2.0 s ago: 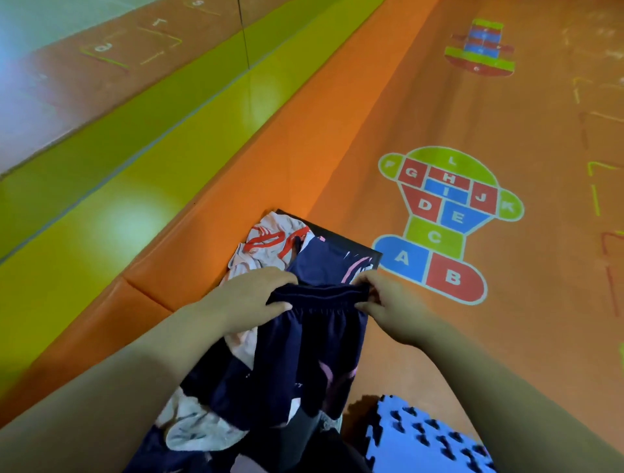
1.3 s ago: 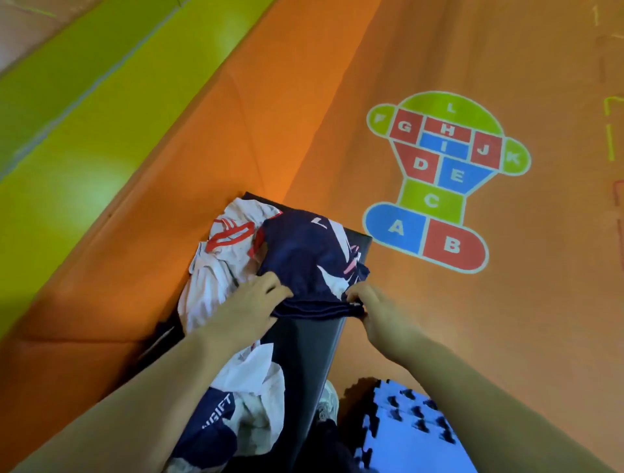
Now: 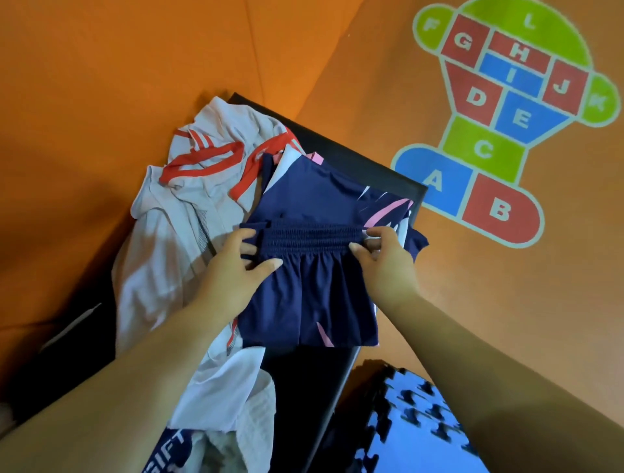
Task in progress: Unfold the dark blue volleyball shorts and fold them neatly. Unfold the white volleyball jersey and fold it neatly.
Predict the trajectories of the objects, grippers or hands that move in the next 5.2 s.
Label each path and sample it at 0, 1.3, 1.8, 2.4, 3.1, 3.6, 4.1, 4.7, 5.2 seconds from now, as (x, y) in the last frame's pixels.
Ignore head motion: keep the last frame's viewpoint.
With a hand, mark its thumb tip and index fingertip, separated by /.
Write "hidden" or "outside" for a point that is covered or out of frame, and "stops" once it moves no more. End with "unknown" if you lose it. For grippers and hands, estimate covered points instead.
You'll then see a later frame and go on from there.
dark blue volleyball shorts with pink stripes: (308, 288) (304, 333) (304, 331) (312, 271) (328, 226) (342, 228) stops
white volleyball jersey with red trim: (185, 229) (185, 229) (185, 229) (185, 229) (185, 229) (185, 229) (191, 270) (179, 380) (222, 376)
left hand: (279, 260)/(258, 230) (225, 326)/(227, 327) (214, 345)/(221, 327) (263, 206)/(251, 183) (276, 166)/(265, 153) (200, 324)/(193, 307) (143, 411)/(142, 402) outside (180, 357)/(178, 359)
right hand: (353, 241)/(364, 230) (394, 342)/(382, 334) (391, 359)/(390, 353) (395, 241)/(389, 242) (416, 185)/(423, 177) (319, 312)/(322, 305) (209, 364)/(226, 341) (184, 430)/(195, 432) (218, 398)/(225, 371)

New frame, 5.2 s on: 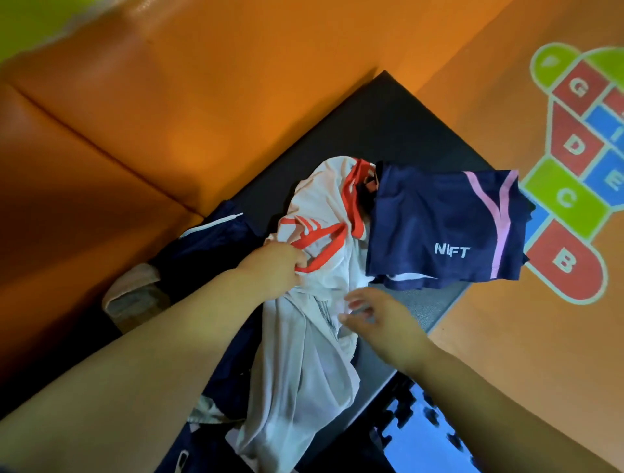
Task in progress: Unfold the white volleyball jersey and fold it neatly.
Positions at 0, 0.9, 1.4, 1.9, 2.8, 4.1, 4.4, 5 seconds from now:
white volleyball jersey with red trim: (312, 307) (156, 356) hidden hidden hidden hidden hidden hidden
left hand: (303, 273)/(301, 274) outside unknown
right hand: (337, 314)/(340, 296) (196, 342)/(199, 354) unknown

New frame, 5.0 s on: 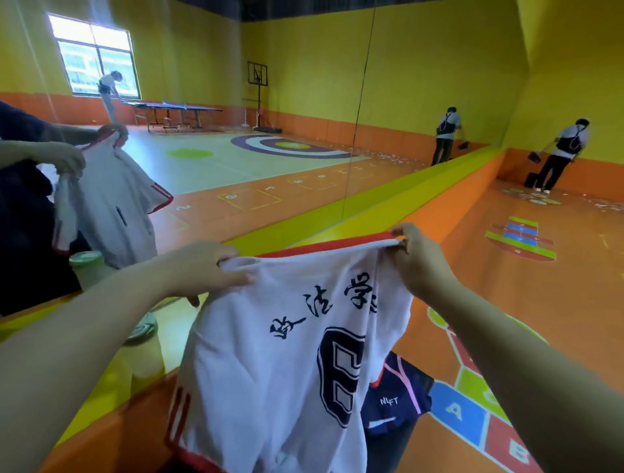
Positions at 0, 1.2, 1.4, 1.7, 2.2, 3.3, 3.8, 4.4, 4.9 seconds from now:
white volleyball jersey with red trim: (293, 356) (302, 309) (304, 290) (314, 268) (305, 261) (319, 270) (336, 265) (323, 263) (309, 312)
left hand: (264, 276)/(233, 278) (243, 190)/(220, 193) (232, 158)/(224, 162) (212, 113)/(217, 118) (227, 127)/(225, 131) (252, 153)/(236, 131) (218, 103)/(221, 112) (228, 108)/(219, 121) (251, 192)/(247, 204)
right hand: (391, 243)/(385, 238) (387, 217)/(420, 218) (386, 211)/(410, 213) (384, 165)/(417, 180) (415, 150)/(419, 145) (427, 130)/(437, 143) (428, 122)/(434, 137) (456, 124)/(462, 142) (390, 219)/(402, 227)

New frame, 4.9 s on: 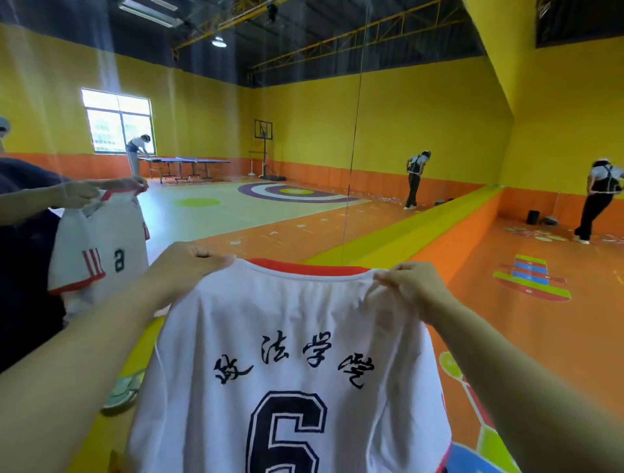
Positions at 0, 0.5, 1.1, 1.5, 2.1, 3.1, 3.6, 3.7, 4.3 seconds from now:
white volleyball jersey with red trim: (293, 380) (296, 420) (298, 430) (304, 434) (282, 382) (285, 347) (291, 333) (291, 335) (321, 325)
left hand: (236, 256)/(231, 268) (288, 304)/(286, 318) (296, 328)/(306, 318) (305, 333)/(299, 323) (302, 275)/(292, 271) (265, 236)/(270, 227) (251, 206)/(254, 205) (258, 201)/(257, 202) (268, 180)/(260, 189)
right hand: (375, 277)/(386, 285) (310, 311)/(307, 320) (303, 321)/(296, 322) (307, 329)/(297, 324) (326, 335)/(316, 334) (338, 310)/(349, 314) (361, 287)/(369, 280) (362, 295)/(366, 290) (400, 260)/(431, 282)

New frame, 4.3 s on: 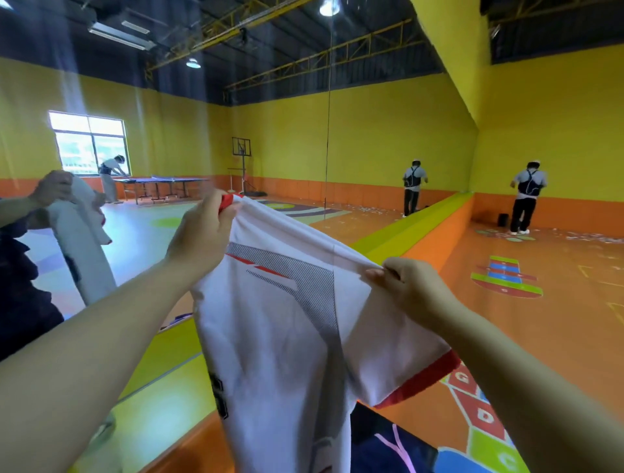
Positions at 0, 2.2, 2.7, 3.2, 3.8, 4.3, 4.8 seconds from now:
white volleyball jersey with red trim: (293, 336) hidden hidden outside outside outside (350, 460)

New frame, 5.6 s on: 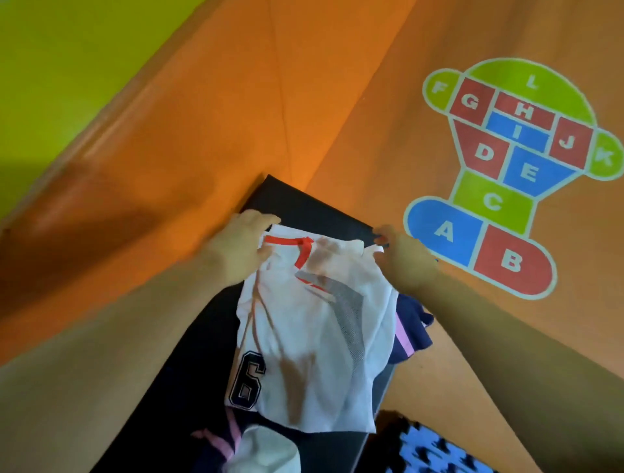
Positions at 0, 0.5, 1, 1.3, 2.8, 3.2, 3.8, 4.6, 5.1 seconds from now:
white volleyball jersey with red trim: (314, 332) (313, 325) (311, 328) (307, 340) outside outside (330, 468) (332, 380) (336, 362)
left hand: (274, 245)/(279, 213) (248, 391)/(241, 370) (243, 403)/(239, 409) (218, 409)/(218, 411) unknown
right hand: (378, 250)/(375, 228) (359, 412)/(367, 378) (342, 434)/(345, 425) (360, 441)/(357, 424) unknown

